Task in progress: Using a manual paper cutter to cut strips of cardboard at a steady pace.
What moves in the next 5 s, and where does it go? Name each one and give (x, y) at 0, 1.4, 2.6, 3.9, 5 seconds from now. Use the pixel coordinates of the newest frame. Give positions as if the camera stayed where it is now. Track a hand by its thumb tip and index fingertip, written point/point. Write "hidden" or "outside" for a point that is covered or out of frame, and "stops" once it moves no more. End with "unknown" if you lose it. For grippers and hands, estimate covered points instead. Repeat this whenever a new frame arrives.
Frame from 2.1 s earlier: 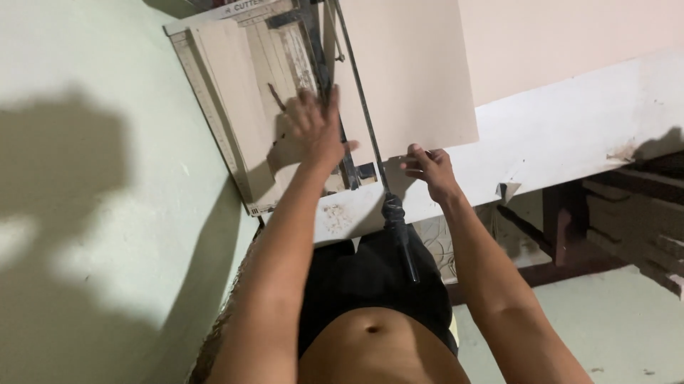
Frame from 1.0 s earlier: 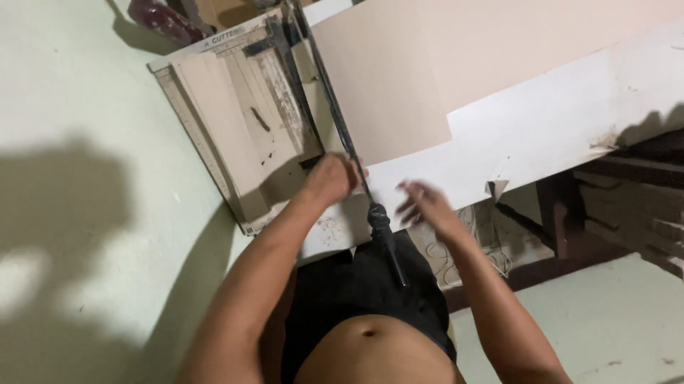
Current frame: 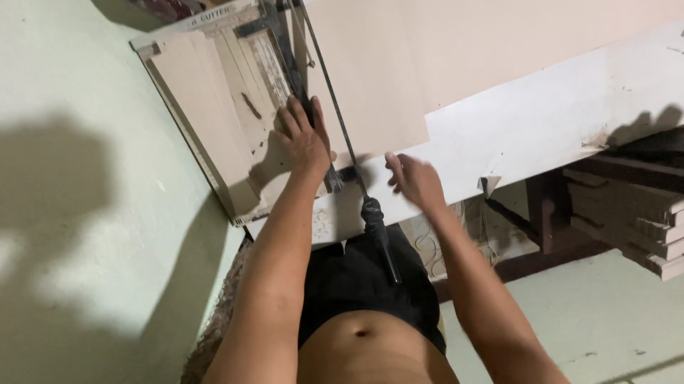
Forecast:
paper cutter blade arm with black handle: (352, 156) (352, 156) (352, 156) (352, 156) (344, 133)
beige cardboard sheet: (363, 80) (346, 84) (356, 77) (348, 103) (345, 74)
cardboard strip: hidden hidden (314, 102) (205, 110) (205, 110)
left hand: (333, 153)/(313, 99) (318, 153)/(310, 113) (326, 153)/(325, 158) (309, 168)/(306, 157) (331, 147)/(311, 89)
right hand: (387, 167)/(387, 171) (385, 149)/(382, 154) (388, 154)/(404, 146) (395, 157)/(394, 152) (363, 213)/(371, 184)

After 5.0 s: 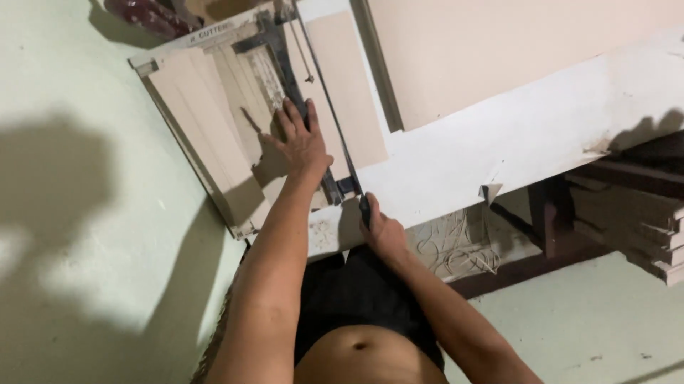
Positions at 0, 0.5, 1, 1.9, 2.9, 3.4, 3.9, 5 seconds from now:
paper cutter blade arm with black handle: (344, 147) (356, 173) stops
beige cardboard sheet: (344, 91) (353, 89) (345, 86) (354, 118) (354, 118) (354, 118) (354, 118) (346, 119)
cardboard strip: hidden (318, 106) (219, 139) hidden hidden hidden hidden hidden
left hand: (332, 162)/(311, 105) (350, 164)/(354, 150) (261, 207)/(273, 202) outside outside outside outside (307, 223)/(298, 198)
right hand: (364, 226)/(371, 197) (384, 160)/(389, 165) (366, 154)/(388, 136) (502, 82)/(482, 97) (495, 81)/(489, 98) (490, 83)/(479, 101) (384, 142)/(389, 137) (375, 178)/(374, 169)

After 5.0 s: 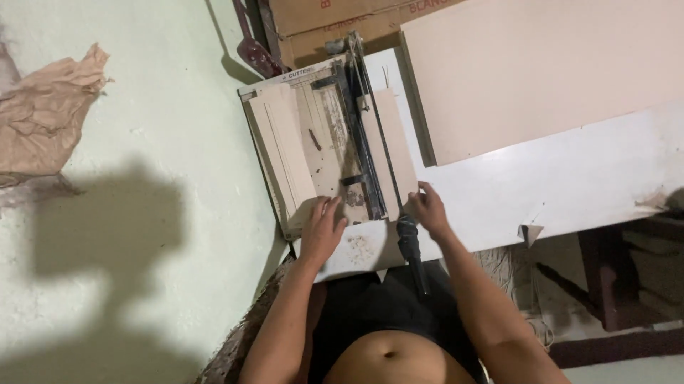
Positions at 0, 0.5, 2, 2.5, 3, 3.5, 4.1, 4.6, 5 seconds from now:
beige cardboard sheet: (390, 144) (381, 129) (385, 117) (386, 134) (375, 127) (374, 132) (365, 145) (287, 145) (286, 132)
left hand: (345, 217)/(341, 196) (384, 179)/(370, 134) (331, 210)/(332, 210) (347, 190)/(353, 172) (378, 179)/(367, 134) (376, 179)/(365, 135) (394, 195)/(392, 204) (330, 196)/(312, 165) (301, 169)/(270, 144)
right hand: (411, 193)/(410, 186) (405, 170)/(404, 171) (391, 163)/(416, 146) (400, 162)/(403, 147) (393, 157)/(387, 150) (394, 231)/(403, 216) (399, 230)/(408, 204) (437, 230)/(446, 210) (508, 296)/(529, 292)

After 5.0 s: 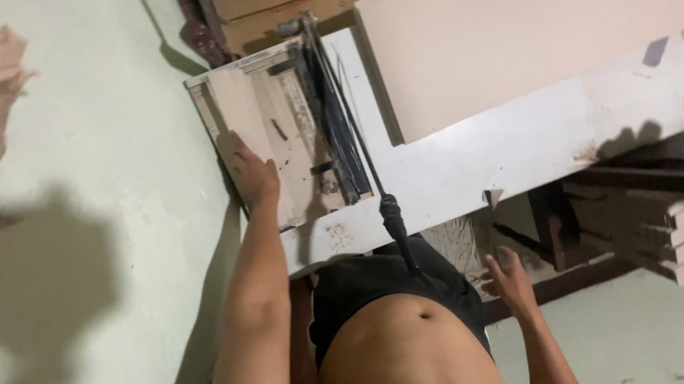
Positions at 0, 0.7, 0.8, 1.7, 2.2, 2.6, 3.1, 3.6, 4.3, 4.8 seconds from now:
large beige cardboard sheet: (518, 51) (518, 51) (518, 51) outside outside outside (500, 79) (466, 70) (455, 72) (449, 81)
left hand: (268, 160)/(231, 137) (431, 107)/(395, 89) (423, 108)/(391, 96) (418, 92)/(393, 93) (408, 76)/(396, 83) (432, 72)/(426, 74) (320, 215)/(315, 211) (352, 149)/(334, 111) (343, 154)/(325, 109) (347, 159)/(328, 118)
right hand: (486, 255)/(502, 249) (452, 95)/(455, 117) (458, 91)/(454, 116) (464, 72)/(464, 97) (468, 90)/(474, 100) (484, 94)/(475, 107) (413, 171)/(415, 182) (389, 154)/(387, 168) (376, 162)/(373, 179) (376, 166)/(373, 178)

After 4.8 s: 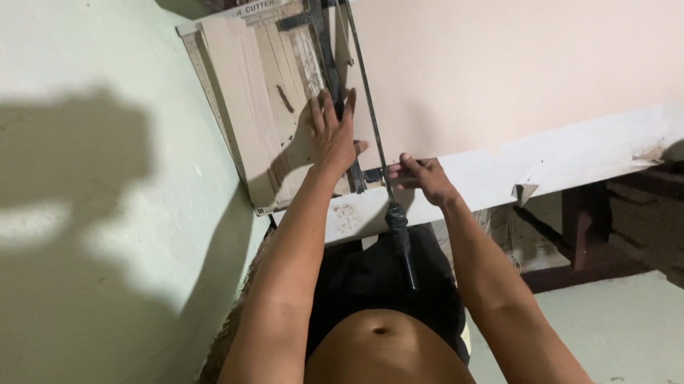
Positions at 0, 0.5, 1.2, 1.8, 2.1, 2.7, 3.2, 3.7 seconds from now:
paper cutter blade arm with black handle: (382, 157) (382, 157) (386, 154) (383, 157) (383, 157) (379, 136) (383, 153) (383, 153)
large beige cardboard sheet: (513, 64) (527, 83) (570, 76) (561, 79) (552, 75) (554, 73) (570, 70) (559, 74)
cardboard strip: hidden hidden (368, 96) (246, 99) (236, 100) (236, 100) hidden hidden
cardboard strip: hidden hidden hidden hidden hidden hidden (349, 98) (277, 97)
left hand: (368, 142)/(349, 91) (357, 149)/(343, 86) (357, 141)/(362, 93) (280, 171)/(290, 172) (374, 152)/(358, 99) (365, 153)/(352, 95) (372, 176)/(370, 170) (342, 154)/(356, 123)
right hand: (400, 154)/(394, 165) (404, 161)/(405, 186) (388, 251)/(415, 200) (476, 157)/(472, 167) (443, 151)/(435, 166) (395, 228)/(402, 190) (452, 171)/(455, 167) (453, 153)/(444, 165)

